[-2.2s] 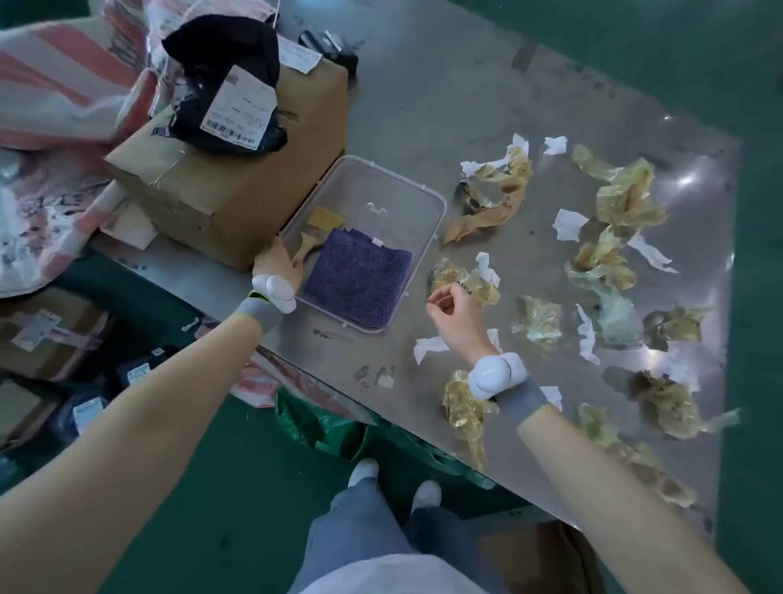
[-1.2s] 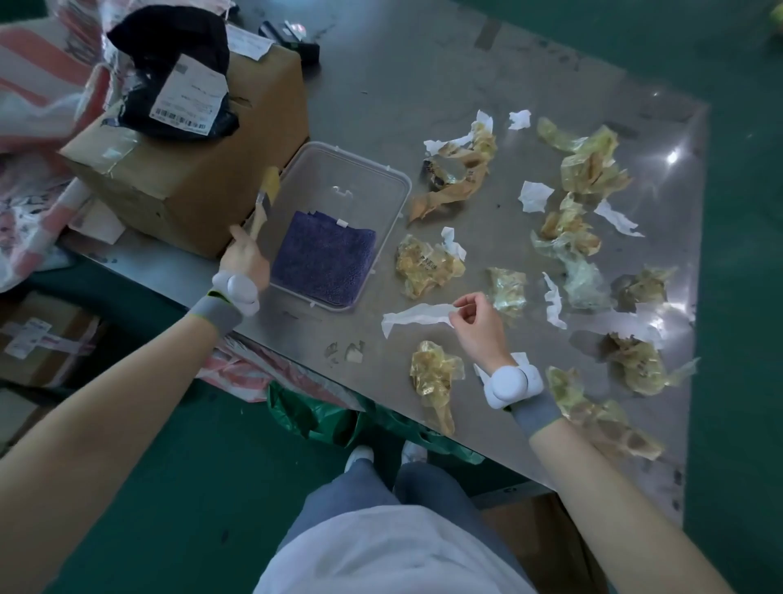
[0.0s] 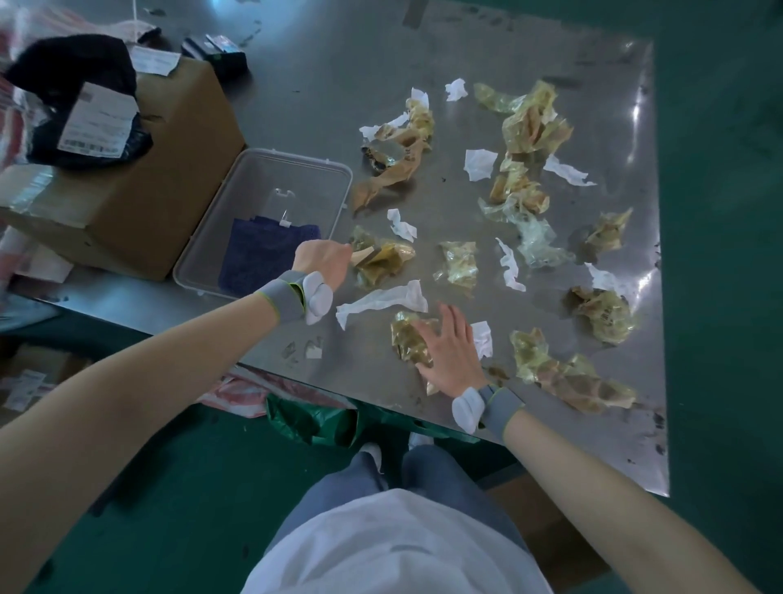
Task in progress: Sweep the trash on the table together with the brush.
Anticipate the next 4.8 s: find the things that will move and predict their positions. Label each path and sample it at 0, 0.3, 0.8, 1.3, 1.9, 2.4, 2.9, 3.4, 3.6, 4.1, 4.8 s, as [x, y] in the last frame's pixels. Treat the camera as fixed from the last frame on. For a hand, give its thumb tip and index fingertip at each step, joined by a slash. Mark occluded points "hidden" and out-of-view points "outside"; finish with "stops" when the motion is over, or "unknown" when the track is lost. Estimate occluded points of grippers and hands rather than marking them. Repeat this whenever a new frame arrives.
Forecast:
wooden paintbrush with yellow bristles: [369, 256] [376, 278] [381, 302] [405, 251] [399, 223] [447, 257] [449, 261] [436, 230] [435, 258] [413, 276] [466, 331]
wad of yellow tape and paper strips: [411, 339] [415, 320] [403, 312] [448, 303] [463, 328] [464, 297] [460, 291] [455, 294] [449, 298] [450, 276] [514, 337]
left hand: [329, 258]/[339, 257] [340, 283]/[345, 281] [358, 302]/[359, 309] [369, 259]/[370, 261] [374, 241]/[377, 240] [413, 258]/[413, 265] [418, 259]/[414, 267] [406, 229]/[405, 233] [407, 250]/[407, 259] [407, 269]/[399, 280] [462, 324]/[445, 337]
right hand: [418, 358]/[416, 317] [419, 346]/[432, 290] [410, 332]/[418, 287] [453, 325]/[468, 288] [469, 346]/[499, 291] [464, 319]/[504, 250] [472, 318]/[481, 252] [475, 308]/[463, 273] [466, 312]/[460, 280] [455, 292]/[467, 274] [504, 362]/[538, 343]

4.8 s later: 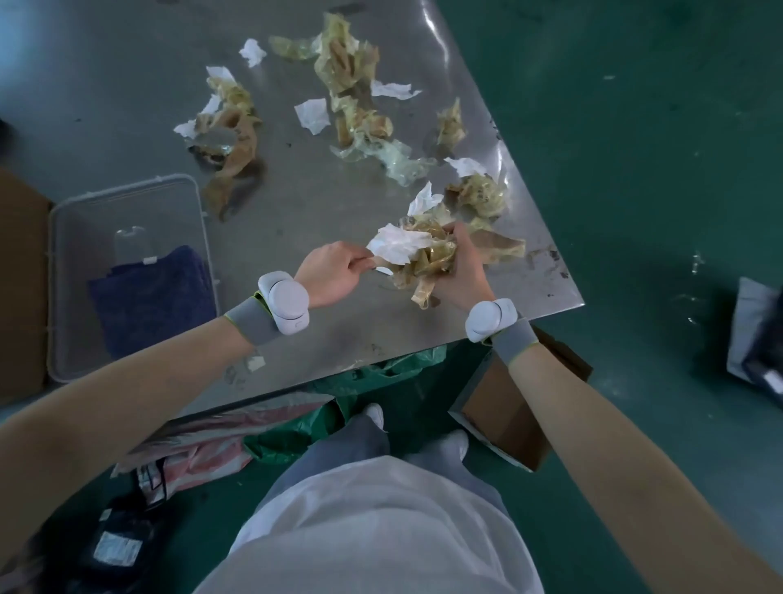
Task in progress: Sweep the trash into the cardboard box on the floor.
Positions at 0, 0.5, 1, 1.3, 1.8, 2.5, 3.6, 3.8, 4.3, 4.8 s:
wooden paintbrush with yellow bristles: [377, 261] [514, 326] [608, 391] [600, 392] [554, 392] [540, 382] [536, 389] [528, 390] [528, 383] [569, 385]
wad of yellow tape and paper strips: [420, 246] [515, 306] [575, 383] [571, 397] [540, 400] [521, 400] [523, 396] [515, 392] stops
left hand: [370, 256]/[364, 277] [515, 322]/[499, 338] [608, 386]/[587, 394] [598, 385]/[588, 394] [543, 388]/[535, 396] [526, 376]/[525, 376] [523, 382]/[521, 386] [515, 384]/[512, 390] [511, 381]/[511, 390] [545, 388]/[536, 398]
right hand: [422, 270]/[439, 240] [557, 348]/[580, 323] [634, 422]/[653, 398] [621, 424]/[638, 407] [567, 415]/[579, 407] [535, 405]/[546, 404] [543, 414]/[542, 403] [544, 415]/[538, 404] [555, 423]/[552, 415] [592, 429]/[586, 416]

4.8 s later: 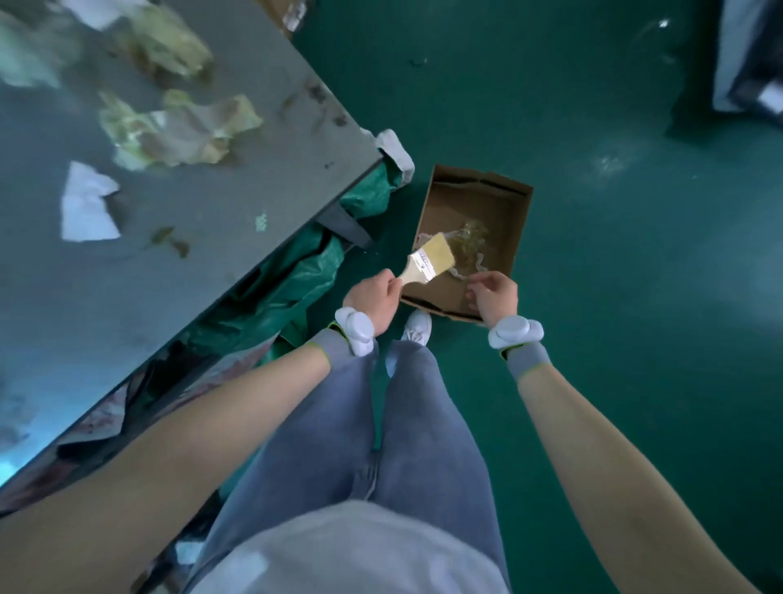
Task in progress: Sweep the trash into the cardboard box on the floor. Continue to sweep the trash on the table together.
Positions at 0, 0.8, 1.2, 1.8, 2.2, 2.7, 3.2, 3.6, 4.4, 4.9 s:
wooden paintbrush with yellow bristles: [423, 263] [147, 255] outside outside [28, 199] [65, 169] [41, 173] outside [21, 198] [3, 194]
wad of tape, clear film and paper: [165, 43] [165, 43] [165, 43] [169, 98] [155, 108] [131, 115] [142, 124] [127, 115] [118, 149] [118, 156]
left hand: [395, 279]/[386, 296] [137, 303]/[153, 314] outside/[24, 312] outside [27, 230]/[22, 257] [42, 179]/[64, 207] [30, 210]/[5, 230] outside [20, 229]/outside outside
right hand: [480, 294]/[467, 284] [284, 194]/[278, 148] [172, 164]/outside [194, 170]/[74, 23] [172, 192]/[86, 54] [93, 166]/[68, 79] [131, 144]/[105, 102] [118, 126]/[99, 98] [100, 183]/[77, 131] [109, 160]/[79, 142]

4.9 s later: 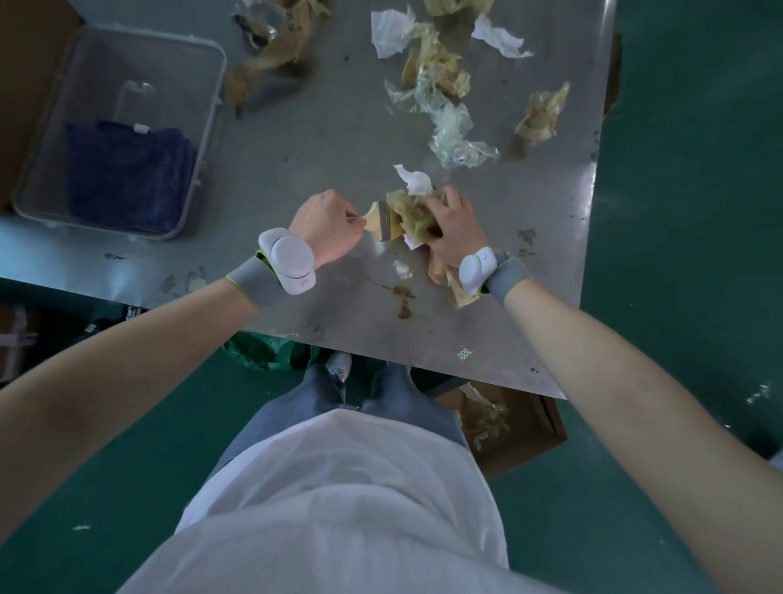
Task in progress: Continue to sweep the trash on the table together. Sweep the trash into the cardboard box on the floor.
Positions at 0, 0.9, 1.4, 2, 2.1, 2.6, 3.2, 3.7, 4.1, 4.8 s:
wooden paintbrush with yellow bristles: [383, 220] [397, 69] [410, 95] [417, 135] [416, 136] [421, 154] [427, 207] [506, 316] [573, 454] [565, 538]
wad of tape, clear film and paper: [417, 216] [545, 107] [470, 126] [437, 147] [434, 148] [441, 159] [458, 216] [529, 335] [582, 469] [565, 545]
left hand: [351, 219]/[340, 229] [376, 72]/[364, 88] [386, 91]/[378, 105] [396, 141]/[386, 152] [395, 145]/[385, 148] [400, 165]/[383, 174] [408, 213]/[385, 228] [489, 313]/[482, 315] [554, 448]/[543, 439] [555, 533]/[536, 525]
right hand: [427, 234]/[422, 207] [532, 119]/[546, 93] [454, 166]/[476, 119] [409, 196]/[455, 135] [407, 189]/[451, 138] [443, 184]/[454, 159] [455, 238]/[480, 206] [518, 349]/[552, 335] [565, 474]/[601, 475] [546, 554]/[578, 553]

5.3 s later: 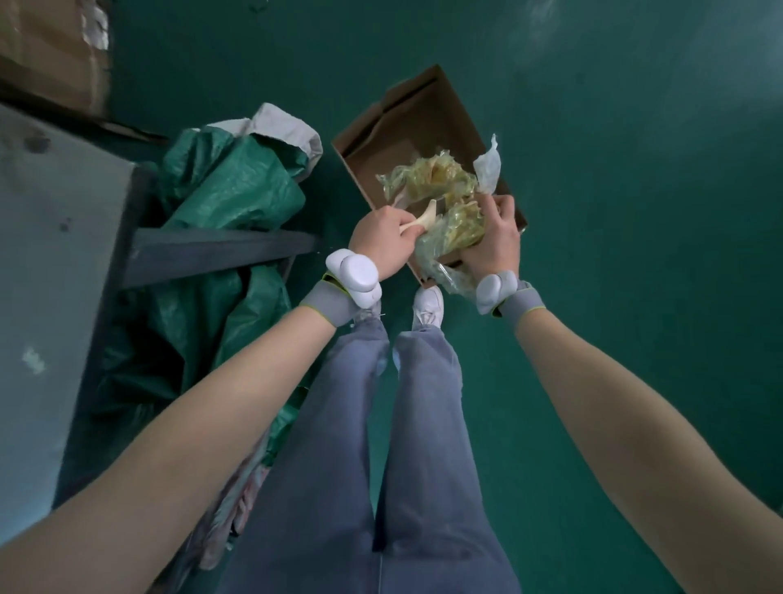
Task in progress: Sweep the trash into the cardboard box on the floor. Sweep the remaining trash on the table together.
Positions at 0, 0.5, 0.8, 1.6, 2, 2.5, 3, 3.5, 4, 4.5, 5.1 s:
wooden paintbrush with yellow bristles: [428, 217] [421, 210] [410, 201] [424, 213] [410, 200] [419, 206] [419, 206] [417, 206] [391, 215] [340, 257] [98, 341]
wad of tape, clear film and paper: [450, 212] [440, 212] [440, 219] [443, 189] [442, 185] [442, 194] [434, 198] [432, 214] [423, 219] stops
left hand: [418, 225]/[416, 236] [410, 213]/[411, 219] [400, 203]/[399, 211] [409, 212]/[410, 214] [400, 204]/[401, 210] [403, 210]/[404, 214] [407, 211]/[405, 222] [404, 212]/[404, 221] [381, 227]/[384, 241] [324, 287]/[329, 316] [95, 422]/[122, 440]
right hand: [464, 240]/[474, 199] [435, 240]/[454, 207] [427, 238]/[453, 210] [421, 230]/[453, 199] [451, 218]/[444, 203] [458, 195]/[446, 202] [446, 198]/[437, 216] [449, 200]/[446, 196] [460, 226]/[454, 223] [452, 256]/[446, 256] [271, 196]/[254, 205]

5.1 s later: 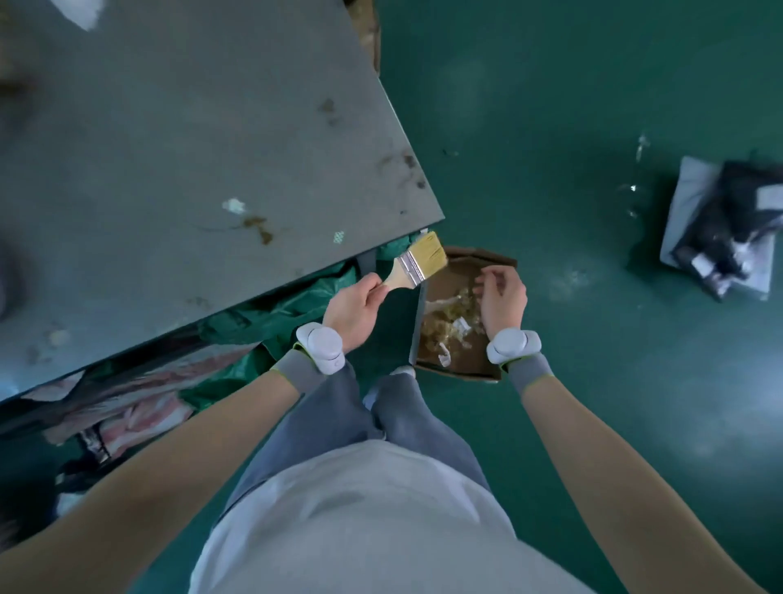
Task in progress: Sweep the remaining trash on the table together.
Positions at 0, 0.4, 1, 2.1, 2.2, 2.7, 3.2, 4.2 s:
wooden paintbrush with yellow bristles: [412, 266] [273, 199] [92, 139] outside outside outside outside outside
twisted brown tape with paper scraps: hidden outside outside outside outside outside [10, 36] [10, 41]
left hand: [377, 285]/[369, 298] [239, 234]/[245, 252] [73, 181]/[89, 202] outside outside outside [22, 0]/[37, 17] outside
right hand: [489, 275]/[480, 272] [386, 188]/[379, 185] [240, 112]/[236, 106] outside outside outside [94, 29]/outside [79, 14]/outside

